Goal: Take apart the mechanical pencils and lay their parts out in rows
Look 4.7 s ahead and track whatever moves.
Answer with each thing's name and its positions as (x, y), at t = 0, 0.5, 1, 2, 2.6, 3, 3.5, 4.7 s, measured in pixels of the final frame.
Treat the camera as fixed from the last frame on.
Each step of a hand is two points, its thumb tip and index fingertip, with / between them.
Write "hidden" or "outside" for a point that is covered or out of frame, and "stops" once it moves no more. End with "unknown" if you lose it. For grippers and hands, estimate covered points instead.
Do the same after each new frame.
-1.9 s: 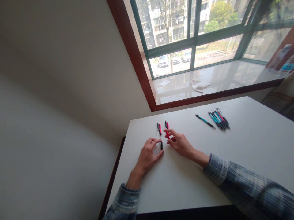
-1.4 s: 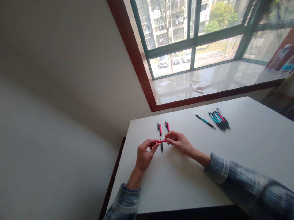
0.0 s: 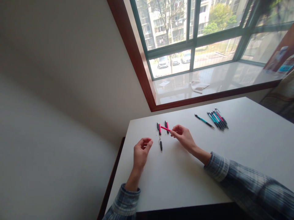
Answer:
pink pencil barrel: (166, 129) (167, 139) (167, 144) (164, 146) stops
left hand: (153, 141)/(152, 141) (156, 147)/(155, 149) (159, 146)/(157, 150) (162, 149)/(161, 145) (161, 148)/(160, 144) (156, 148)/(159, 143) stops
right hand: (170, 131)/(172, 133) (169, 140)/(172, 143) (169, 149)/(168, 147) (169, 154)/(165, 152) stops

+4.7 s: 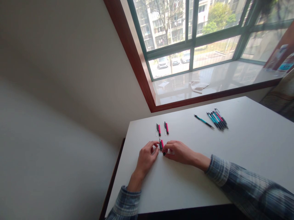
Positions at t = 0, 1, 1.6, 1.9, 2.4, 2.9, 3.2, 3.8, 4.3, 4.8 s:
teal mechanical pencil: (204, 122) (204, 122) (204, 122) (204, 122) (204, 122) (198, 119) (202, 118) (203, 121) stops
pink mechanical pencil: (220, 119) (220, 119) (220, 119) (220, 119) (220, 119) (220, 119) (220, 119) (220, 118) (220, 118) (214, 120)
left hand: (157, 149)/(160, 144) (157, 147)/(158, 140) (158, 145)/(159, 138) (155, 144)/(157, 138) (166, 131)/(168, 127) (190, 149)/(197, 149) (186, 146)/(192, 146) (186, 146)/(192, 147) (186, 148)/(192, 149) (184, 148)/(189, 148)
right hand: (167, 155)/(164, 154) (170, 153)/(163, 152) (169, 153)/(163, 152) (174, 139)/(170, 139) (202, 115)/(201, 113) (198, 119)/(195, 115) (201, 116)/(199, 113) (216, 111)/(209, 107) (214, 112)/(209, 109) (210, 111)/(209, 108)

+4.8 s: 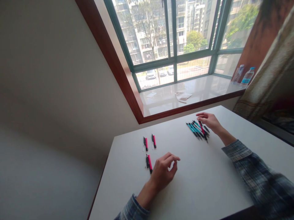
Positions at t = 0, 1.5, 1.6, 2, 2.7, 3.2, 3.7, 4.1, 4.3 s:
pink mechanical pencil: (202, 128) (168, 151) (167, 151) (170, 153) (170, 151) (172, 148) (174, 142) stops
small silver pencil tip: hidden hidden hidden hidden (160, 147) (162, 144) (153, 143) (156, 148) (157, 149)
left hand: (175, 163)/(180, 162) (157, 145)/(159, 144) (156, 144)/(157, 147) (159, 145)/(158, 150) (158, 144)/(157, 150) (160, 144)/(160, 142) (153, 145)/(155, 144) (156, 150)/(158, 149) (156, 149)/(158, 148)
right hand: (197, 119)/(196, 117) (173, 152)/(171, 160) (172, 153)/(171, 160) (170, 151)/(168, 159) (168, 155)/(170, 153) (169, 144)/(169, 149) stops

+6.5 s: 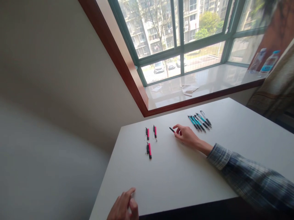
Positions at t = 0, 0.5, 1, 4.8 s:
pink mechanical pencil: (177, 134) (176, 139) (177, 140) hidden
left hand: (129, 197)/(134, 189) (128, 199)/(132, 191) (104, 201)/(107, 195) unknown
right hand: (175, 134)/(172, 130) (171, 140)/(169, 134) (172, 143)/(169, 137) outside

